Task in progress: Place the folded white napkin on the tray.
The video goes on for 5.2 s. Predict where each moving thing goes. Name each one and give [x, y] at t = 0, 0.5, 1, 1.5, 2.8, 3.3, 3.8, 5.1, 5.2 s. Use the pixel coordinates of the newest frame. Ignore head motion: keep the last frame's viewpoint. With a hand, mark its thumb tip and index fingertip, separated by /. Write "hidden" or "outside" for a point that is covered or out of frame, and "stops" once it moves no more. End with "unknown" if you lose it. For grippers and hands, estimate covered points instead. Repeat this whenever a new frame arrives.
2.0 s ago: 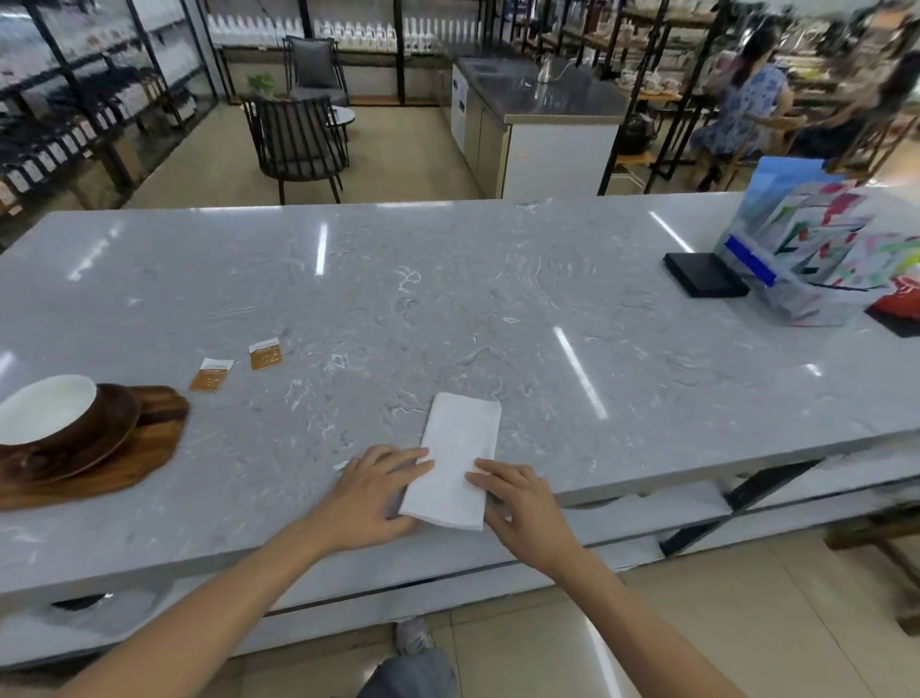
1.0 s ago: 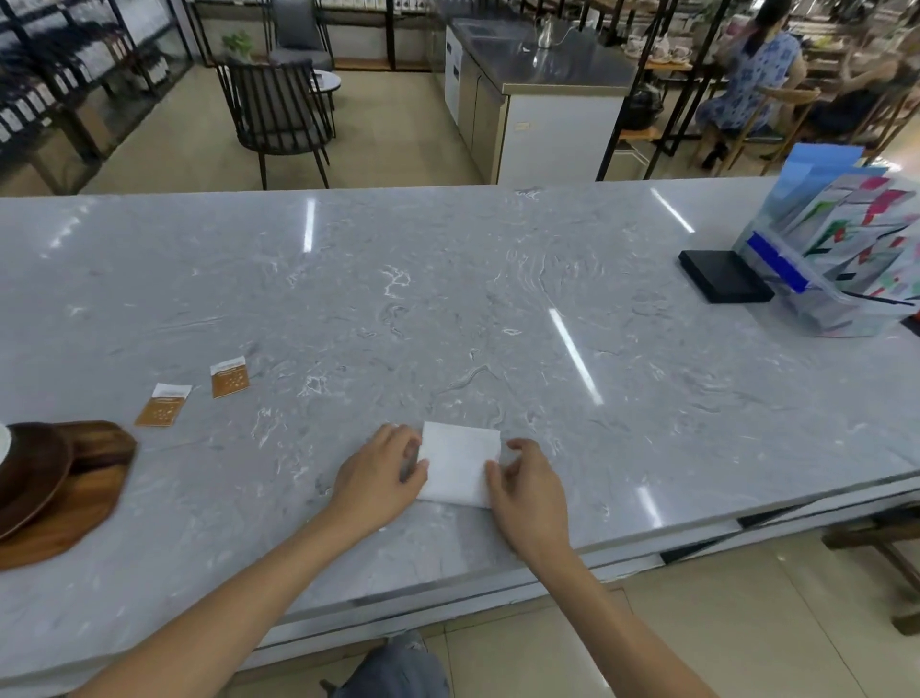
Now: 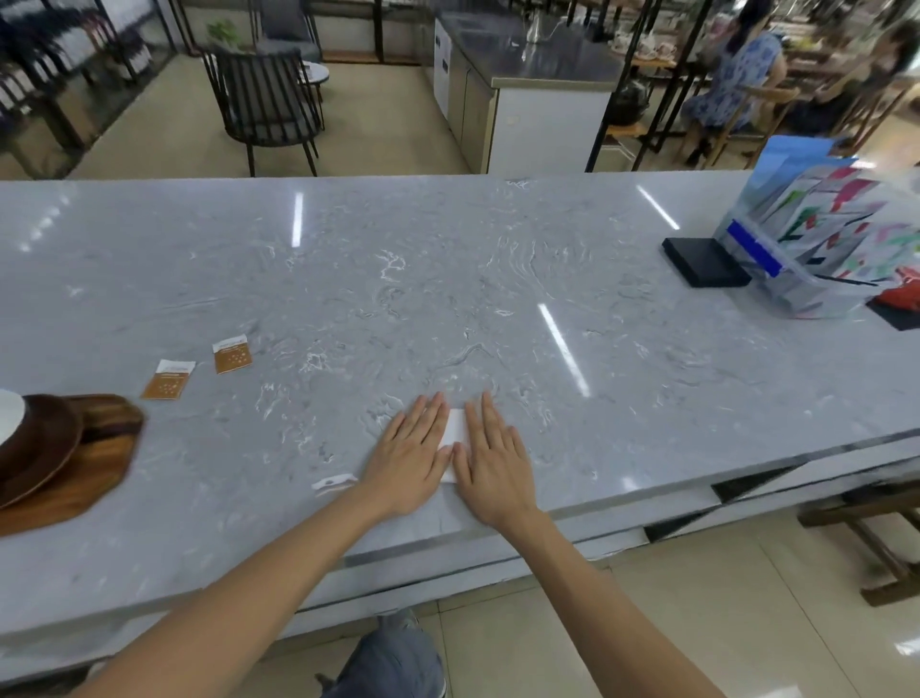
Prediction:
white folded napkin: [454, 439] [453, 491] [452, 491] [442, 472] [444, 489] [445, 514] [435, 526] outside outside
left hand: [446, 444]/[442, 400] [439, 546]/[435, 472] [428, 537]/[434, 481] [412, 455]/[425, 433] [424, 490]/[407, 504] [461, 512]/[499, 494] [422, 489]/[420, 481] outside outside
right hand: [461, 443]/[475, 402] [461, 535]/[475, 475] [485, 527]/[473, 493] [469, 461]/[472, 423] [471, 502]/[465, 491] [486, 519]/[518, 497] [440, 552]/[439, 545] outside outside

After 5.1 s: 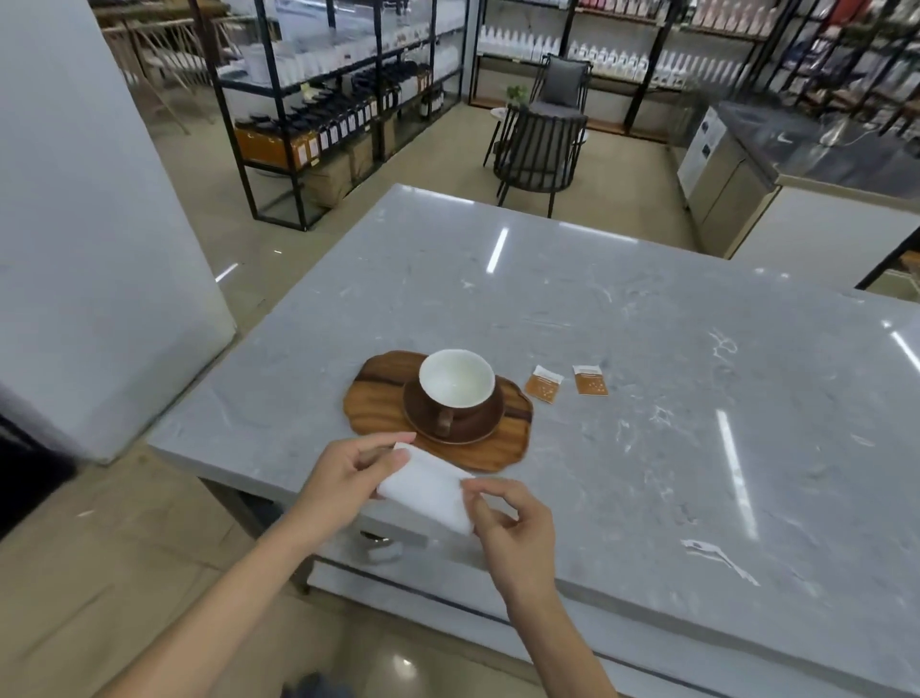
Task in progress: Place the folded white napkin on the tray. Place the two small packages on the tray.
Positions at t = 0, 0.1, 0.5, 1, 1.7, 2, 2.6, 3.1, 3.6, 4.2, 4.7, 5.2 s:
white folded napkin: [427, 488] [402, 465] [376, 401] [382, 399] [387, 392] stops
small orange and white packet: [543, 384] [543, 384] [543, 384] [543, 384] [543, 384] [543, 384] [543, 384] [541, 381] [555, 347] [557, 356] [564, 379] [566, 410]
small orange and white packet: [589, 380] [589, 380] [589, 380] [589, 380] [589, 380] [589, 380] [589, 380] [589, 380] [589, 380] [589, 381] [587, 395] [607, 412]
left hand: [405, 453]/[417, 436] [381, 430]/[396, 415] [375, 374]/[383, 356] [389, 376]/[399, 367] [404, 364]/[414, 362] [407, 365]/[415, 362] [463, 319]/[471, 316] [520, 359]/[526, 358] [559, 346]/[561, 343] [557, 355]/[559, 349] [560, 376]/[566, 376] [552, 406]/[569, 405]
right hand: [471, 498]/[462, 492] [442, 476]/[434, 468] [380, 429]/[385, 416] [363, 438]/[380, 423] [364, 414]/[375, 410] [359, 424]/[372, 409] [562, 381]/[558, 377] [550, 378]/[561, 382] [561, 348]/[556, 349] [598, 371]/[595, 374] [587, 392]/[595, 394] [622, 401]/[621, 408]

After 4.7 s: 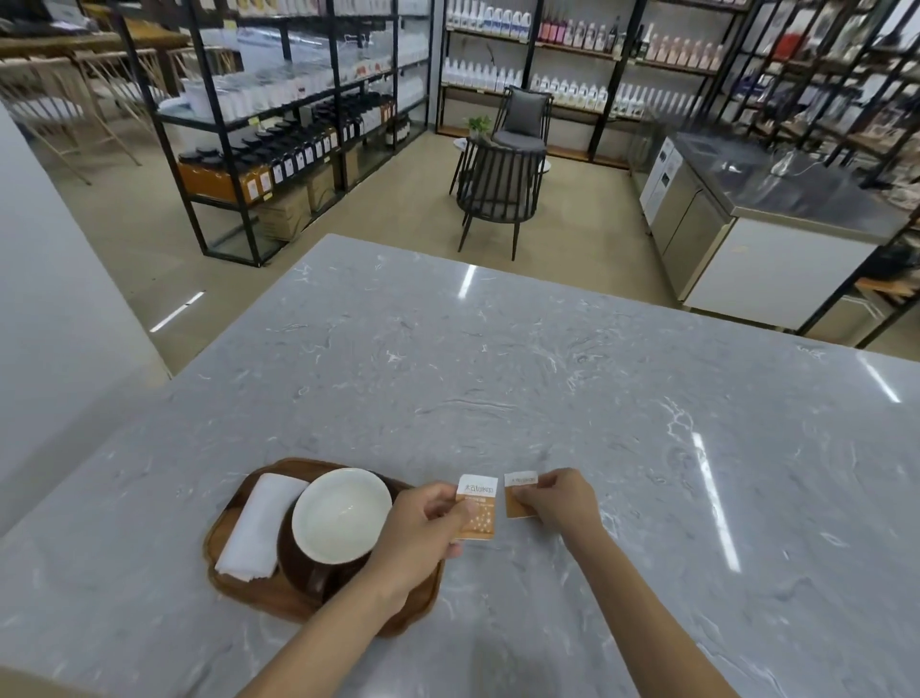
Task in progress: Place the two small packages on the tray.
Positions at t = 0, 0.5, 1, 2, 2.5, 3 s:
small orange and white packet: [476, 507] [477, 547] [494, 608] [412, 606] [419, 579] [418, 575]
small orange and white packet: [522, 494] [532, 540] [498, 604] [423, 599] [425, 578] [422, 574]
left hand: [469, 503]/[478, 502] [461, 543]/[480, 543] [474, 596]/[494, 587] [395, 647]/[397, 621] [399, 645]/[399, 603] [405, 655]/[400, 610]
right hand: [519, 496]/[527, 500] [545, 536]/[543, 544] [511, 606]/[509, 579] [443, 585]/[440, 581] [445, 555]/[441, 557] [443, 549]/[442, 550]

